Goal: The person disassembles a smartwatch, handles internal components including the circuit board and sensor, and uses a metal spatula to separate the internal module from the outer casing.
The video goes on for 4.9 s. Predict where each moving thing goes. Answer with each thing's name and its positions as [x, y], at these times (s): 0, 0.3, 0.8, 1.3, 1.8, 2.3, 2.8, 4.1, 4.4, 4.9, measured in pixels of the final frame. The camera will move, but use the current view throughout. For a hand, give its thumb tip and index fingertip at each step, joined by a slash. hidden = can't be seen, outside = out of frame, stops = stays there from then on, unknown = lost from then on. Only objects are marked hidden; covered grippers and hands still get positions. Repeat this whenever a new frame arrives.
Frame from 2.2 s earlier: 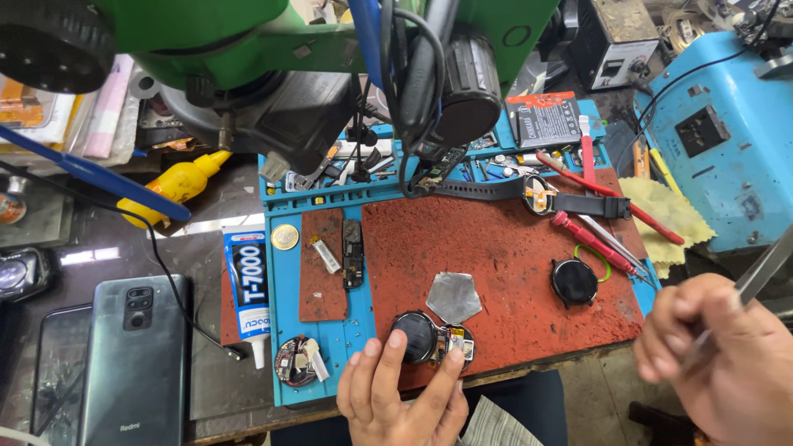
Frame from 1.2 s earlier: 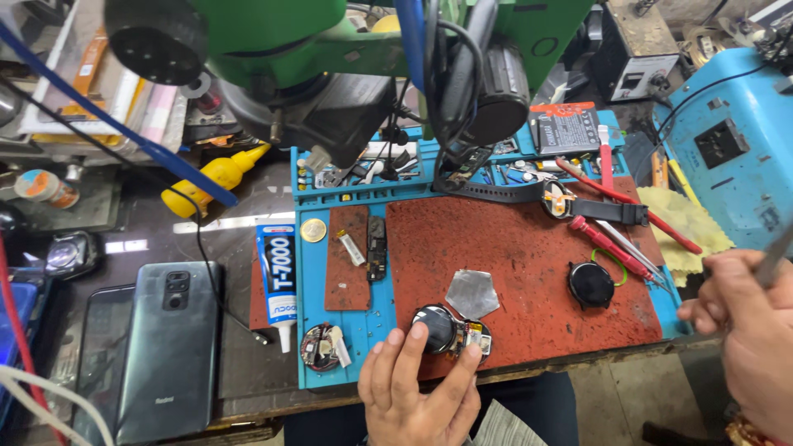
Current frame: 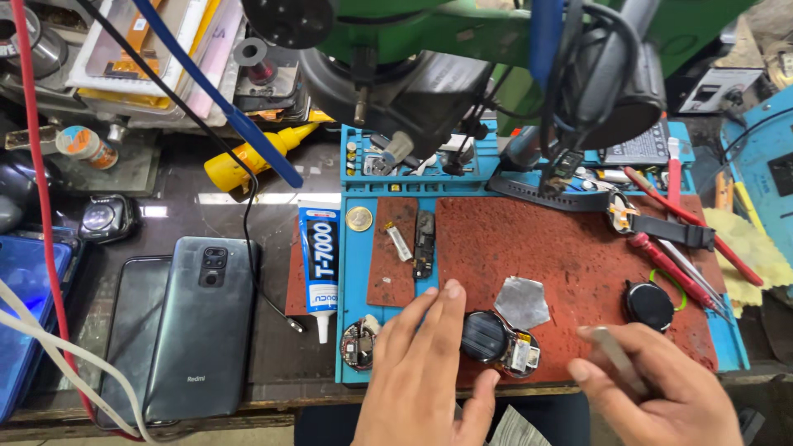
metal tweezers: [619, 361] [601, 364] [583, 376] [590, 378] [551, 363] [574, 355] [574, 361] [660, 307] [714, 337] [691, 420]
round black smartwatch with back sensor and flex cable: [649, 306] [649, 306] [649, 306] [649, 306] [649, 306] [649, 306] [649, 306] [648, 307] [633, 330] [572, 425]
green rubber band: [669, 289] [669, 289] [669, 289] [669, 289] [669, 289] [669, 289] [669, 289] [669, 289] [620, 290] [556, 367]
left hand: [483, 379]/[451, 290] [483, 378]/[462, 282] [503, 389]/[489, 298] [512, 383]/[499, 300] [507, 382]/[497, 298] [508, 384]/[496, 302] [500, 379]/[499, 318] [511, 391]/[500, 315] [531, 407]/[502, 325] [558, 439]/[549, 361]
right hand: [581, 372]/[594, 341] [564, 363]/[572, 336] [554, 366]/[561, 341] [552, 363]/[560, 337] [531, 371]/[532, 330] [549, 360]/[538, 328] [542, 374]/[533, 339] [635, 328]/[662, 276] [633, 362]/[644, 304] outside/[590, 375]

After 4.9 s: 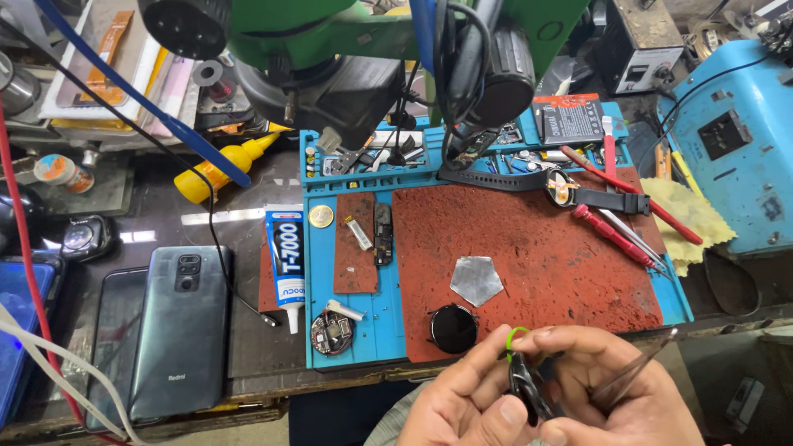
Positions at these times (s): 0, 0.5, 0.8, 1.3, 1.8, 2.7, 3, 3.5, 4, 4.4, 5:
metal tweezers: [632, 369] [627, 355] hidden hidden hidden [558, 402] [551, 404] [559, 404] [562, 406] [601, 407] [606, 412]
round black smartwatch with back sensor and flex cable: [529, 388] [531, 379] [520, 363] [513, 362] [510, 370] [499, 364] [503, 363] [506, 364] [508, 366] [511, 360] [515, 360]
green rubber band: [515, 338] [510, 344] [511, 331] [497, 330] [502, 335] [473, 329] stops
left hand: [511, 398]/[507, 333] [505, 401]/[502, 334] [508, 393]/[495, 329] [512, 392]/[491, 332] stops
right hand: [552, 422]/[544, 341] [563, 398]/[543, 349] [550, 385]/[560, 366] [534, 385]/[531, 370] [550, 392]/[566, 376] outside/[587, 410] [572, 443]/[576, 411] [565, 422]/[574, 394] [557, 418]/[566, 392] [582, 410]/[589, 392] [584, 409]/[598, 398]

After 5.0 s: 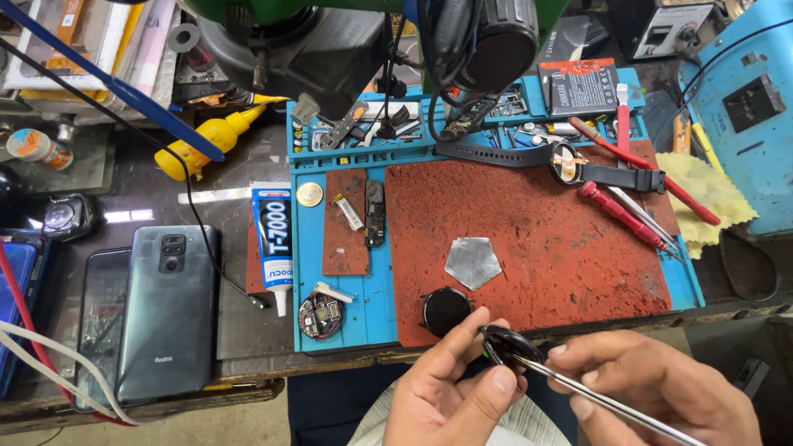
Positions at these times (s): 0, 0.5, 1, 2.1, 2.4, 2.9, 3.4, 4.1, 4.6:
metal tweezers: [607, 403] [567, 404] [566, 410] [572, 409] [576, 412] [576, 423] [583, 422] [624, 434] [609, 427]
round black smartwatch with back sensor and flex cable: [511, 347] [507, 348] [513, 359] [510, 351] [515, 355] [529, 367] [530, 364] [549, 376] [543, 367]
green rubber band: [473, 307] [474, 307] [477, 315] [474, 312] [476, 317] [492, 324] [491, 323] [518, 366] [511, 358]
left hand: [500, 372]/[484, 312] [509, 380]/[488, 318] [517, 385]/[490, 320] [511, 380]/[485, 314] [513, 384]/[491, 318] [511, 391]/[503, 333] [513, 390]/[507, 333] [526, 388]/[528, 345] [524, 382]/[523, 338]
right hand: [583, 399]/[599, 388] [567, 423]/[589, 404] [563, 418]/[573, 395] [570, 424]/[583, 396] [570, 425]/[579, 399] outside/[591, 411] [596, 445]/[595, 412] [604, 440]/[612, 423] [621, 443]/[622, 417]

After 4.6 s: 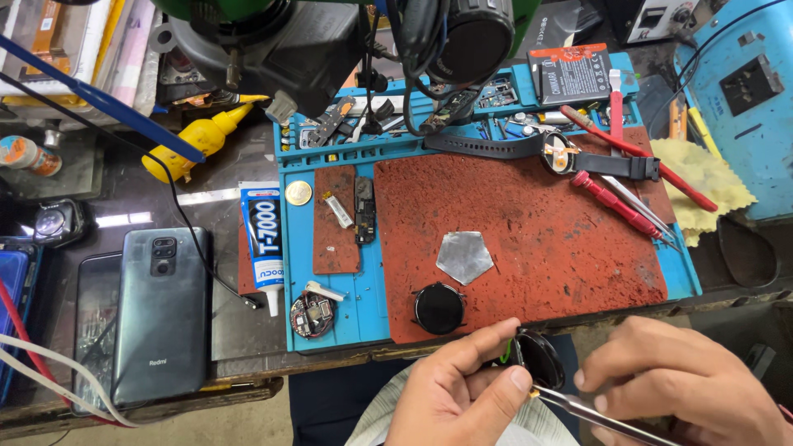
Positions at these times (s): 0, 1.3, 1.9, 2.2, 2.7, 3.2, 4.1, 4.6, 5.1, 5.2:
metal tweezers: [603, 420] hidden outside [544, 439] outside outside [576, 444] [584, 445] [613, 416] [616, 407]
green rubber band: [506, 352] [505, 353] [504, 352] [504, 349] [505, 348] [512, 354] [508, 342] [496, 328] [479, 312] [481, 314]
left hand: [517, 377]/[518, 332] [522, 383]/[517, 332] [520, 378]/[516, 330] [523, 378]/[516, 327] [519, 376]/[516, 327] [524, 379]/[524, 333] [526, 375]/[512, 317] [521, 374]/[504, 312] [520, 366]/[506, 320] [519, 364]/[507, 327]
right hand: [616, 435]/[615, 409] [556, 399]/[548, 382] [560, 410]/[557, 389] [547, 418]/[552, 364] [543, 385]/[545, 367] [550, 412]/[552, 388] [549, 412]/[564, 376] [543, 392]/[561, 378] [567, 393]/[580, 387] [570, 394]/[581, 389]

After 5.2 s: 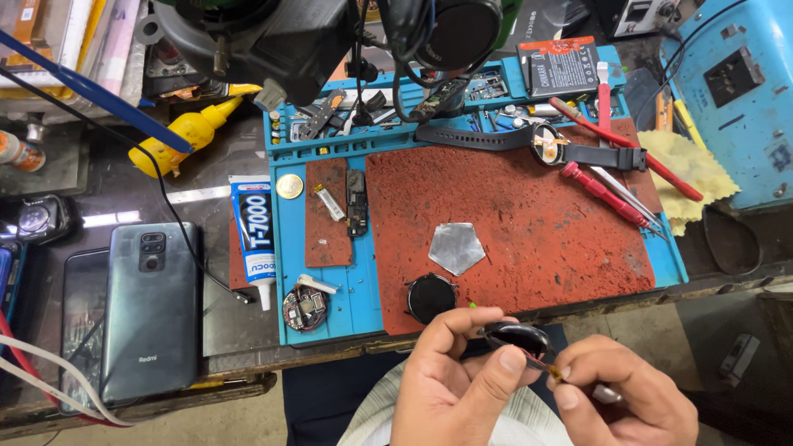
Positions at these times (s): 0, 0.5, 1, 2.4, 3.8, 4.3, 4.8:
metal tweezers: [605, 394] [580, 429] [605, 413] [600, 392] [618, 419] [618, 414] [623, 424]
round black smartwatch with back sensor and flex cable: [519, 343] [514, 358] [516, 380] [507, 371] stops
green rubber band: [472, 306] [486, 314] [500, 322] [516, 332] [520, 337] [519, 336] hidden
left hand: [510, 354]/[498, 319] [502, 355]/[503, 329] [505, 388]/[525, 333] [520, 377]/[537, 357] [504, 366]/[525, 355] [520, 376]/[526, 350] [519, 369]/[525, 346]
right hand: [560, 383]/[571, 378] [552, 400]/[565, 396] [569, 381]/[581, 373] [566, 379]/[570, 371] [576, 384]/[583, 375] stops

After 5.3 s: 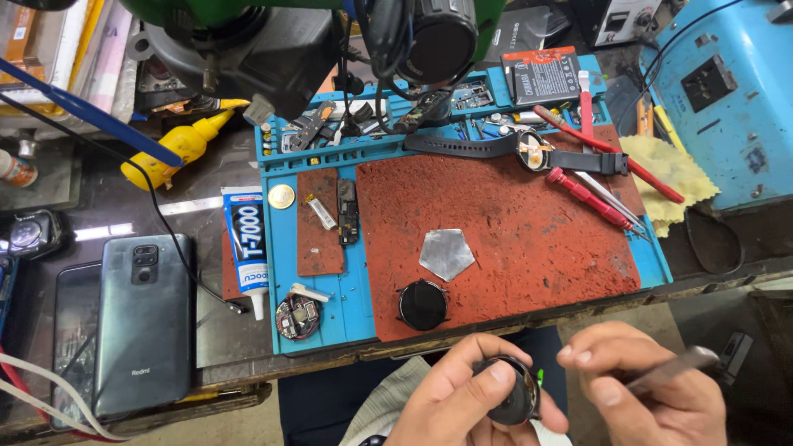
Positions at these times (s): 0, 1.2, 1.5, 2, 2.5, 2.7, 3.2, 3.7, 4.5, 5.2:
metal tweezers: [663, 373] [570, 247] stops
round black smartwatch with loose display: [423, 305] [423, 305] [423, 305] [423, 305] [423, 305] [428, 310] [419, 308] [421, 315] [415, 319] [415, 317]
round black smartwatch with back sensor and flex cable: [509, 389] [524, 423] [528, 416] [534, 414] [565, 297] [541, 272] [520, 267] [497, 276] hidden hidden
green rubber band: hidden hidden hidden hidden [390, 287] [402, 260] [415, 246] stops
left hand: [499, 367]/[523, 360] outside/[529, 408] [528, 432]/[538, 399] [498, 421]/[523, 378] [464, 351]/[424, 281] [455, 339]/[421, 272] [435, 340]/[402, 262] [415, 353]/[405, 267] [404, 346]/[406, 275] [404, 342]/[410, 268]
right hand: [598, 385]/[587, 362] [526, 384]/[507, 339] [542, 399]/[521, 350] [586, 422]/[551, 393] [549, 331]/[574, 291] [529, 304]/[547, 274] [509, 315]/[516, 279] [474, 327]/[472, 287] [435, 317]/[420, 292] [444, 309]/[431, 285]

